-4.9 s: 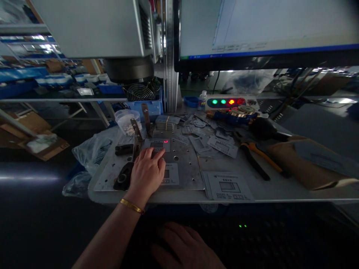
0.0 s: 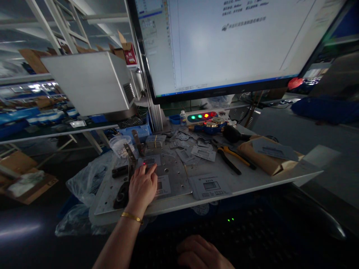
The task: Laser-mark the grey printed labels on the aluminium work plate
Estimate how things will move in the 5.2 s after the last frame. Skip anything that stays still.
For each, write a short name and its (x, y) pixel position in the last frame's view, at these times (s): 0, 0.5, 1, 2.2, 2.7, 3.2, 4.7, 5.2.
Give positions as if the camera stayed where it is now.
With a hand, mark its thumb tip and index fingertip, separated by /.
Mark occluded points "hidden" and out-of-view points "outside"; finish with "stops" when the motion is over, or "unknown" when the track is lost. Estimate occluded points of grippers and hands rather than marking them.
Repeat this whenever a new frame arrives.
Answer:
left hand: (153, 173)/(155, 164) (151, 176)/(154, 166) (158, 202)/(157, 188) (161, 207)/(168, 188) unknown

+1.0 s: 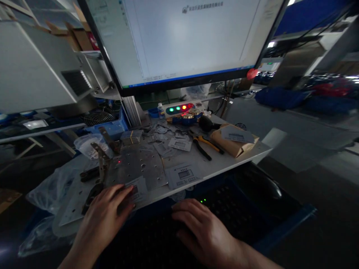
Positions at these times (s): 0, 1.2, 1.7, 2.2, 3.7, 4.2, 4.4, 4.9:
right hand: (183, 228)/(173, 219) (213, 143)/(209, 143) (209, 146)/(206, 146) (198, 180)/(192, 181) (162, 239)/(151, 247) (145, 254)/(135, 247) outside/(117, 248) outside/(123, 248)

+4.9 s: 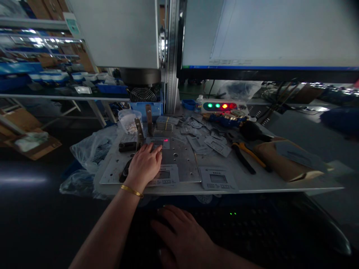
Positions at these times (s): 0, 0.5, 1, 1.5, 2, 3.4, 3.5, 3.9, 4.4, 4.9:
right hand: (155, 258)/(149, 224) (164, 256)/(158, 221) (190, 248)/(175, 217) outside/(169, 221) outside/(167, 224) (225, 156)/(226, 146) (229, 156)/(228, 147) (225, 186)/(219, 174) (225, 185)/(217, 178) (234, 177)/(224, 174)

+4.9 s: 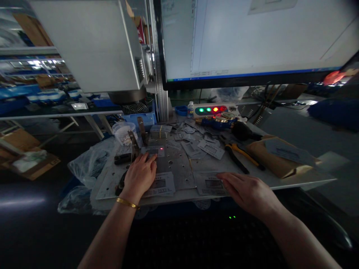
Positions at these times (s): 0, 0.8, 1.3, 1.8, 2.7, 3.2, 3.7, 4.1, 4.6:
grey printed label: (156, 152) (165, 170) (172, 185) (163, 165) (167, 176) (169, 183) stops
grey printed label: (213, 183) (214, 169) (217, 169) (218, 166) (155, 156) (155, 156) (154, 154) stops
left hand: (154, 162)/(156, 155) (173, 171)/(175, 160) (157, 193)/(163, 179) (149, 173)/(151, 172) (158, 174)/(161, 165) (164, 167)/(163, 163) (159, 164)/(160, 159) stops
right hand: (225, 180)/(217, 178) (234, 171)/(228, 168) (238, 171)/(231, 168) (239, 169)/(232, 167) (170, 190)/(161, 187) (189, 229)/(175, 229) (185, 235)/(172, 236) (171, 245)/(161, 235) (140, 262)/(138, 234)

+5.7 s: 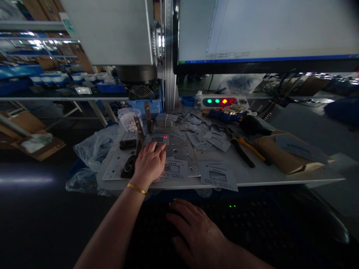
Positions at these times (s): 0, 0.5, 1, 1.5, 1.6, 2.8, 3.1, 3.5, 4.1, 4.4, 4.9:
grey printed label: (160, 140) (160, 140) (160, 140) (160, 140) (160, 140) (160, 140) (160, 140) (160, 140) (160, 140) (160, 140) (164, 151)
grey printed label: (217, 176) (217, 176) (217, 176) (217, 176) (217, 176) (217, 176) (224, 170) (224, 169) (226, 167) (230, 155) (236, 155)
left hand: (164, 152)/(164, 144) (165, 152)/(166, 145) (165, 152)/(166, 144) (164, 151)/(165, 143) (164, 150)/(165, 143) (162, 151)/(164, 144) (162, 151)/(164, 144) (162, 151)/(164, 144) (162, 150)/(164, 144) (159, 146)/(161, 140) (171, 192)/(170, 154)
right hand: (173, 242)/(165, 216) (178, 256)/(166, 210) (152, 252)/(151, 211) (196, 192)/(192, 185) (215, 184)/(212, 171) (228, 180)/(229, 174) (229, 180)/(224, 170) (230, 179)/(224, 171) (233, 173)/(224, 169) (245, 164)/(238, 160) (255, 163)/(247, 161)

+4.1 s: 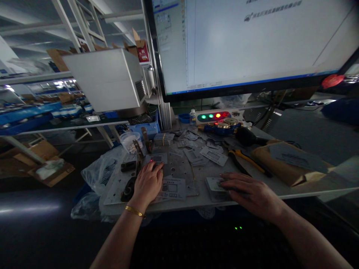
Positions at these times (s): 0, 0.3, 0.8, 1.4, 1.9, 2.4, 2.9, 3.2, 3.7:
grey printed label: (159, 158) (159, 160) (162, 171) (165, 180) (168, 192) stops
grey printed label: (222, 185) (220, 173) (224, 172) (225, 172) (173, 163) (160, 164) (158, 165) (159, 164) (158, 161)
left hand: (160, 170)/(163, 164) (157, 166)/(159, 160) (171, 214)/(168, 173) (163, 194)/(162, 171) (155, 192)/(151, 173) (164, 172)/(162, 167) (161, 172)/(159, 163) (162, 172)/(163, 166) (160, 172)/(161, 164)
right hand: (230, 190)/(222, 186) (238, 181)/(230, 177) (246, 179)/(238, 178) (247, 178)/(238, 177) (181, 165)/(174, 164) (174, 226)/(161, 226) (166, 255)/(156, 254) (154, 267)/(146, 245) outside/(144, 249)

